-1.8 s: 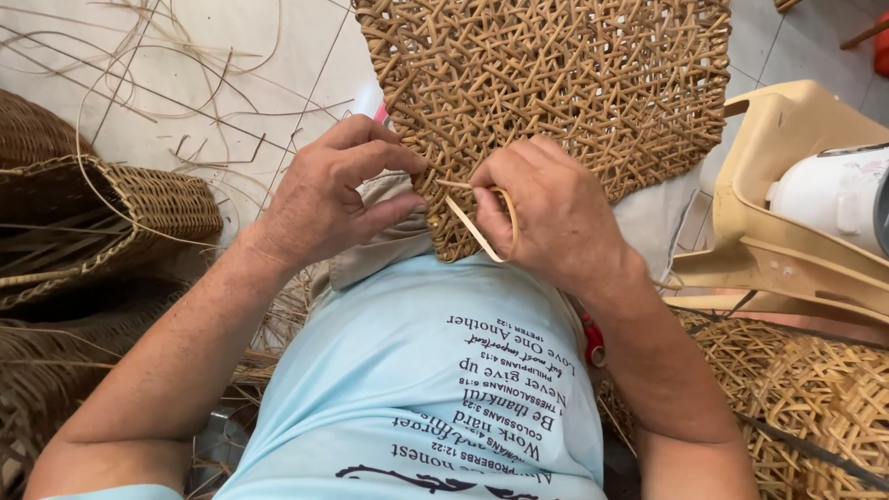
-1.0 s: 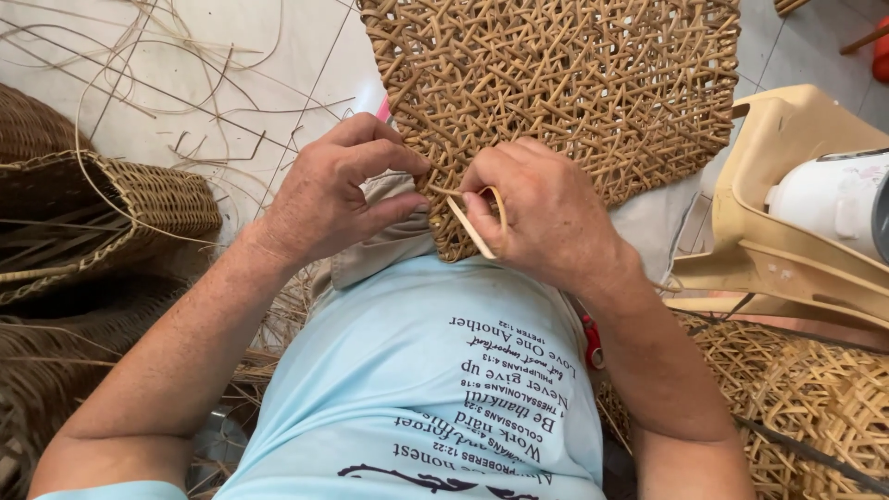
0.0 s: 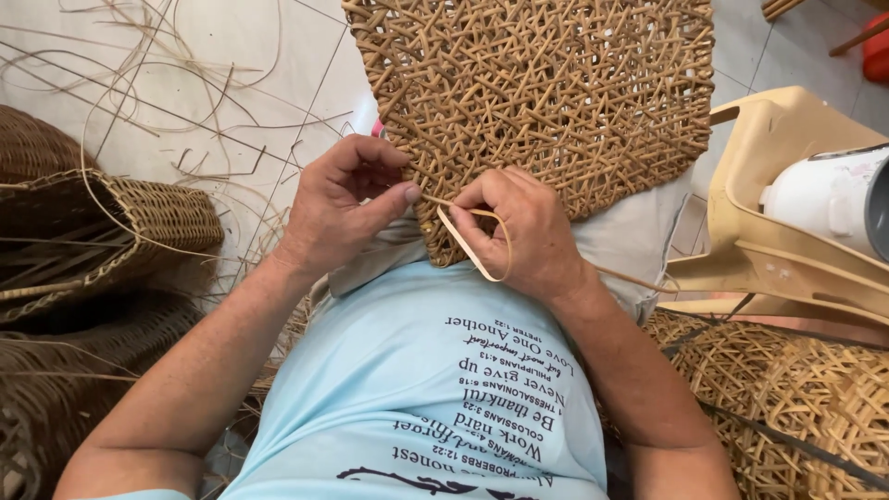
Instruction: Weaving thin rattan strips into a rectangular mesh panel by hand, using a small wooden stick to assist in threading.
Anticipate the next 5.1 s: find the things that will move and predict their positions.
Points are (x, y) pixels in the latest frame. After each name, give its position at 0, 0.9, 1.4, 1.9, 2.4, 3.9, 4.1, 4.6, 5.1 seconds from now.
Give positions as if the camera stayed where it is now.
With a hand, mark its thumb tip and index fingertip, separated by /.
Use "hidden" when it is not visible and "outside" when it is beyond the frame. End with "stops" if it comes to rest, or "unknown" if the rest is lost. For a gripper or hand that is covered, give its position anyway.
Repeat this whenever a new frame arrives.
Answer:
long thin rattan strip: (503, 257) (462, 266) (486, 263) (499, 246) (502, 242) (499, 214) (484, 199) (501, 209) (492, 225)
left hand: (417, 191)/(404, 157) (400, 187)/(402, 166) (409, 199)/(408, 169) (413, 202)/(409, 173) stops
right hand: (451, 206)/(458, 212) (434, 211)/(448, 217) (444, 211)/(456, 219) (454, 204)/(466, 212) (451, 207)/(465, 215) (455, 209)/(469, 206) (460, 199)/(468, 200) (451, 190)/(454, 192) (439, 198)/(449, 200)

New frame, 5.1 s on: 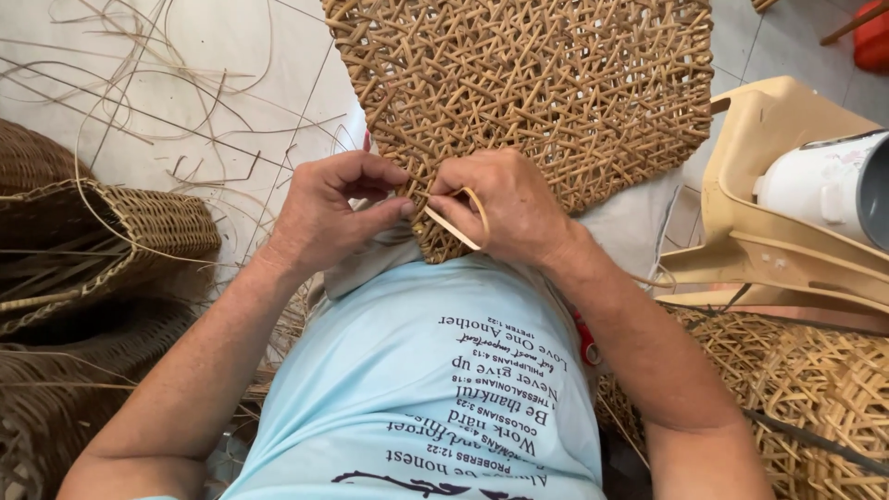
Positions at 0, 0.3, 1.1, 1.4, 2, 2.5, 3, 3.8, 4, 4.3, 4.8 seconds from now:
woven rattan mesh panel: (520, 89) (520, 92) (522, 88) (526, 93) (530, 91) (529, 92) (505, 103) (518, 91) (518, 87) stops
long thin rattan strip: (485, 225) (495, 224) (491, 241) (475, 250) (475, 243) (491, 226) (470, 234) (442, 204) (422, 179) (440, 182) (425, 192)
left hand: (413, 210)/(406, 179) (411, 209)/(405, 177) (403, 200)/(401, 178) (396, 199)/(395, 178) (393, 194)/(396, 175) (395, 195)/(401, 176) (379, 206)/(387, 189) (301, 166)/(310, 160) (194, 118)/(186, 121) (310, 169)/(317, 144) (374, 178)/(392, 172)
right hand: (431, 200)/(440, 202) (428, 196)/(436, 200) (423, 200)/(428, 203) (419, 202)/(426, 207) (420, 198)/(422, 200) (428, 185)/(434, 191) (411, 201)/(408, 197) (415, 203)/(423, 196) (415, 201)/(432, 205) (420, 204)/(430, 201) (436, 192)/(441, 220)

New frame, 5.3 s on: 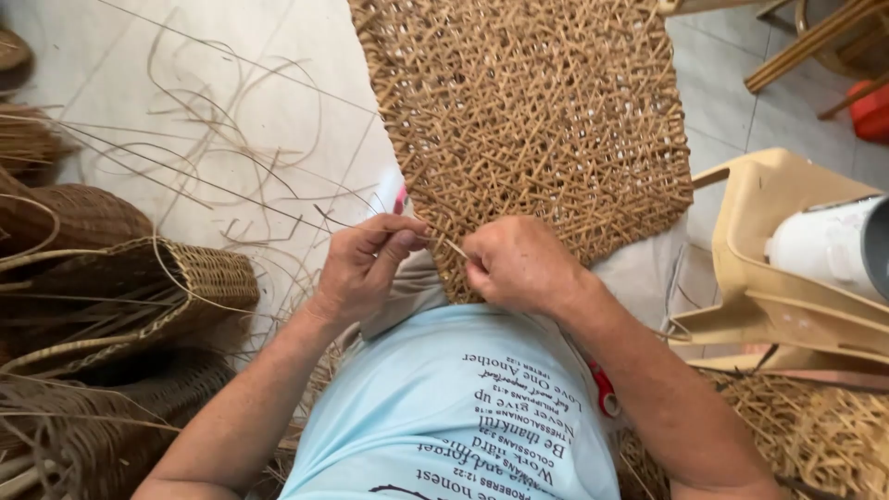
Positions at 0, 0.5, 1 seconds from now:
right hand: (466, 265)/(489, 267) (472, 244)/(484, 249) (465, 242)/(461, 244)

